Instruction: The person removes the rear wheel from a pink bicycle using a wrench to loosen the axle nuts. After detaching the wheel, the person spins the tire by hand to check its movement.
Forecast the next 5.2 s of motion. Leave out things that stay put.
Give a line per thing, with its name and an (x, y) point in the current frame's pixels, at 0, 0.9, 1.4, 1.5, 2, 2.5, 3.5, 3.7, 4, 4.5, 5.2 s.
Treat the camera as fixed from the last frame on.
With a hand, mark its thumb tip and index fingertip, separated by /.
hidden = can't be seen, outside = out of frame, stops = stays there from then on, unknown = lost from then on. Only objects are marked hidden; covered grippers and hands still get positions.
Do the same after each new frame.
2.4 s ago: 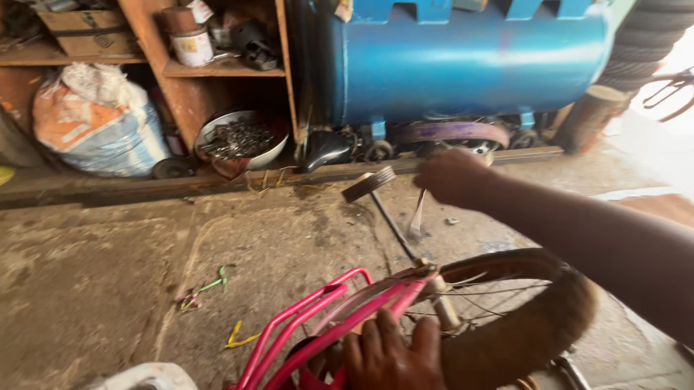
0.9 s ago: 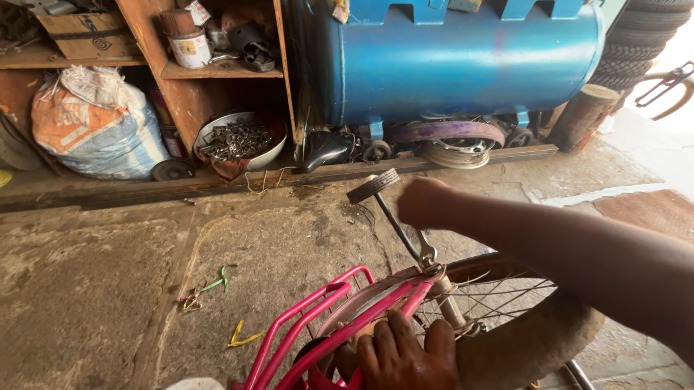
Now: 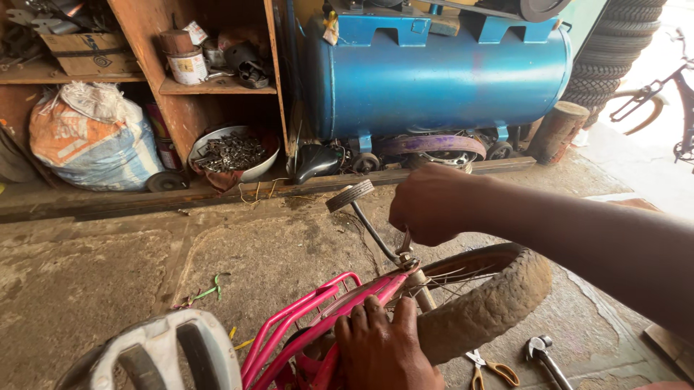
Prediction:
metal wrench: (406, 243) (414, 246) (417, 247) (407, 247) (321, 258) (359, 213) (428, 235) (415, 240) (383, 242) (381, 244) (378, 246)
rear bicycle wheel with muddy tire: (461, 303) (455, 309) (479, 315) (481, 313) (469, 320) (466, 309) (464, 299) (471, 310) (473, 307) (473, 308) (463, 306)
left hand: (417, 358)/(405, 307) (420, 360)/(404, 302) (418, 308)/(413, 323) (428, 313)/(416, 328) (422, 312)/(409, 312) (432, 370)/(406, 297) (419, 367)/(397, 302) (401, 308)/(403, 310) (406, 319)/(401, 315) (402, 318)/(399, 319) (394, 322)/(394, 312)
right hand: (416, 223)/(420, 231) (383, 253)/(398, 244) (410, 227)/(417, 230) (389, 225)/(392, 231) (317, 271)/(308, 270) (374, 222)/(362, 231) (467, 211)/(459, 219) (427, 217)/(426, 215) (382, 247)/(372, 233) (377, 259)/(395, 247) (379, 263)/(399, 253)

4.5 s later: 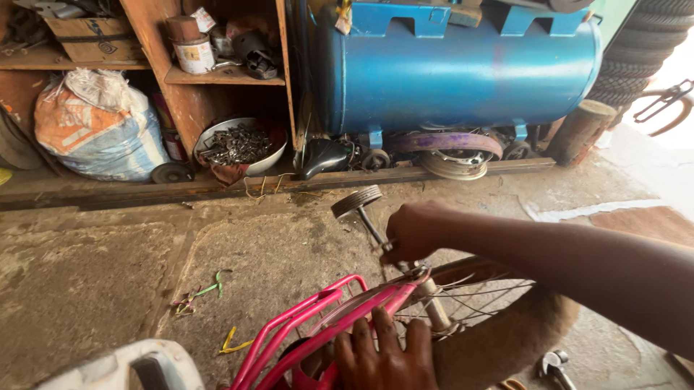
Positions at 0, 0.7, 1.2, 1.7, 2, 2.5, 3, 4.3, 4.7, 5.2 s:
rear bicycle wheel with muddy tire: (486, 323) (475, 319) (473, 312) (473, 311) (473, 313) (473, 314) (472, 313) (471, 312) stops
left hand: (408, 330)/(405, 330) (399, 333)/(400, 321) (413, 333)/(405, 320) (425, 336)/(401, 315) (435, 336)/(402, 318) (418, 333)/(403, 316) (442, 381)/(403, 314) (433, 379)/(404, 308) (426, 375)/(403, 305) (423, 376)/(403, 312)
right hand: (383, 263)/(402, 250) (385, 266)/(407, 257) (394, 259)/(389, 258) (394, 260)/(395, 262) (394, 265)/(413, 257) (395, 263)/(411, 256) (397, 261)/(408, 255) (402, 258)/(403, 257) (394, 260)/(401, 258) (395, 260)/(396, 258)

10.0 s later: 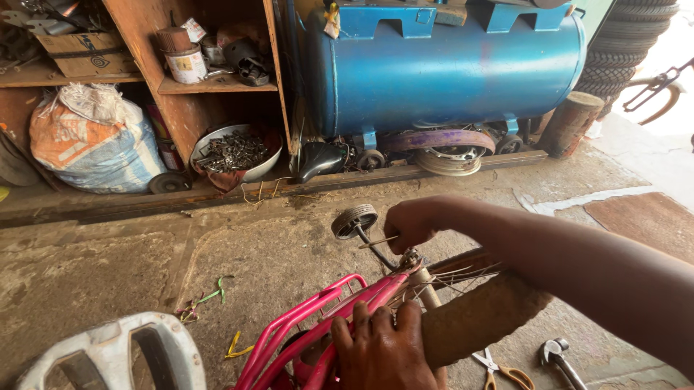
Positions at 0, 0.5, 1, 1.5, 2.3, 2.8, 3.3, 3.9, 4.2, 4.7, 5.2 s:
metal wrench: (381, 241) (380, 238) (382, 237) (377, 230) (393, 204) (555, 185) (459, 292) (442, 278) (392, 242) (422, 204) (430, 194)
rear bicycle wheel with muddy tire: (468, 304) (467, 304) (471, 305) (466, 303) (479, 314) (407, 254) (366, 228) (355, 232) (353, 235) (361, 222) (375, 223)
training wheel with metal bracket: (357, 225) (357, 225) (357, 225) (357, 225) (326, 219) (466, 163) (450, 236) (428, 280) stops
pink bicycle frame: (310, 329) (310, 329) (310, 329) (310, 329) (310, 329) (244, 341) (261, 313) (252, 306) (250, 310) (255, 301) (255, 301)
left hand: (431, 362)/(404, 309) (429, 368)/(406, 309) (434, 368)/(408, 308) (430, 367)/(406, 303) (445, 386)/(417, 326) (375, 292)/(340, 259) (319, 244)/(283, 215) (312, 249)/(266, 211) (317, 247)/(272, 204) (313, 230)/(270, 213) (319, 243)/(289, 214)
right hand: (393, 254)/(399, 250) (395, 253)/(396, 253) (395, 255)/(394, 254) (395, 245)/(390, 248) (406, 230)/(424, 228) (528, 213)/(550, 218) (442, 296)/(444, 309) (431, 279)/(427, 289) (403, 226)/(396, 235) (404, 208)/(398, 204) (417, 205)/(411, 203)

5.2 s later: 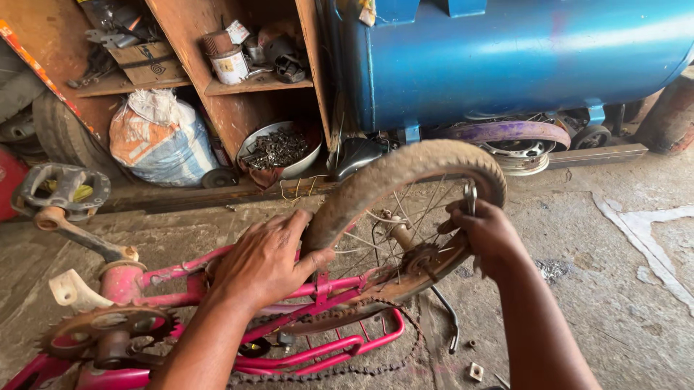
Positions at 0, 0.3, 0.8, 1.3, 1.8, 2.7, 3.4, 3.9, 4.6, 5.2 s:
metal wrench: (471, 199) (468, 208) (467, 202) (466, 220) (469, 223) (464, 218) (457, 233) (461, 234) (475, 180) (509, 178)
rear bicycle wheel with muddy tire: (399, 231) (397, 237) (402, 224) (404, 233) (410, 237) (409, 237) (396, 244) (398, 245) (439, 210) (457, 190)
left hand: (329, 250)/(303, 218) (322, 262)/(295, 219) (327, 256)/(291, 208) (336, 265)/(312, 225) (326, 245)/(302, 214) (321, 229)/(295, 200) (373, 185)/(382, 196) (371, 196)/(376, 213) (362, 220)/(325, 165) (360, 215)/(342, 171)
right hand: (453, 212)/(447, 209) (448, 218)/(438, 216) (443, 204)/(435, 202) (445, 217)/(440, 213) (451, 215)/(441, 212) (445, 214)/(437, 209) (436, 223)/(429, 218) (439, 224)/(433, 221) (458, 170)/(456, 167) (491, 168)/(489, 164)

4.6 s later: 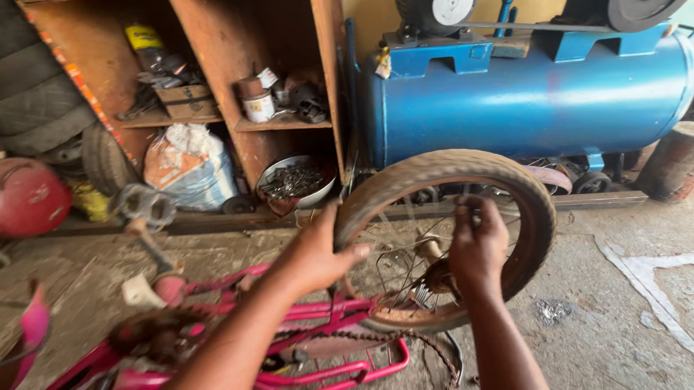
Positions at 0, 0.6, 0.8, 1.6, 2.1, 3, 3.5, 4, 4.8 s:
metal wrench: (476, 217) (508, 216) (549, 196) (369, 216) hidden hidden hidden hidden hidden
rear bicycle wheel with muddy tire: (442, 243) (459, 225) (486, 207) (173, 223) (184, 226) (229, 264) (313, 237) (346, 229) (339, 242)
left hand: (371, 248)/(340, 197) (369, 244)/(355, 203) (387, 230)/(369, 193) (107, 260)/(49, 277) (98, 266)/(52, 291) (227, 314)/(209, 249) (230, 239)/(230, 234) (254, 229)/(254, 228) (268, 239)/(260, 222)
right hand: (461, 207)/(458, 204) (491, 206)/(489, 203) (528, 185)/(527, 175) (354, 241)/(360, 242) (284, 249)/(305, 203) (259, 290)/(280, 201) (335, 228)/(331, 242) (369, 217)/(360, 225) (383, 200)/(370, 196)

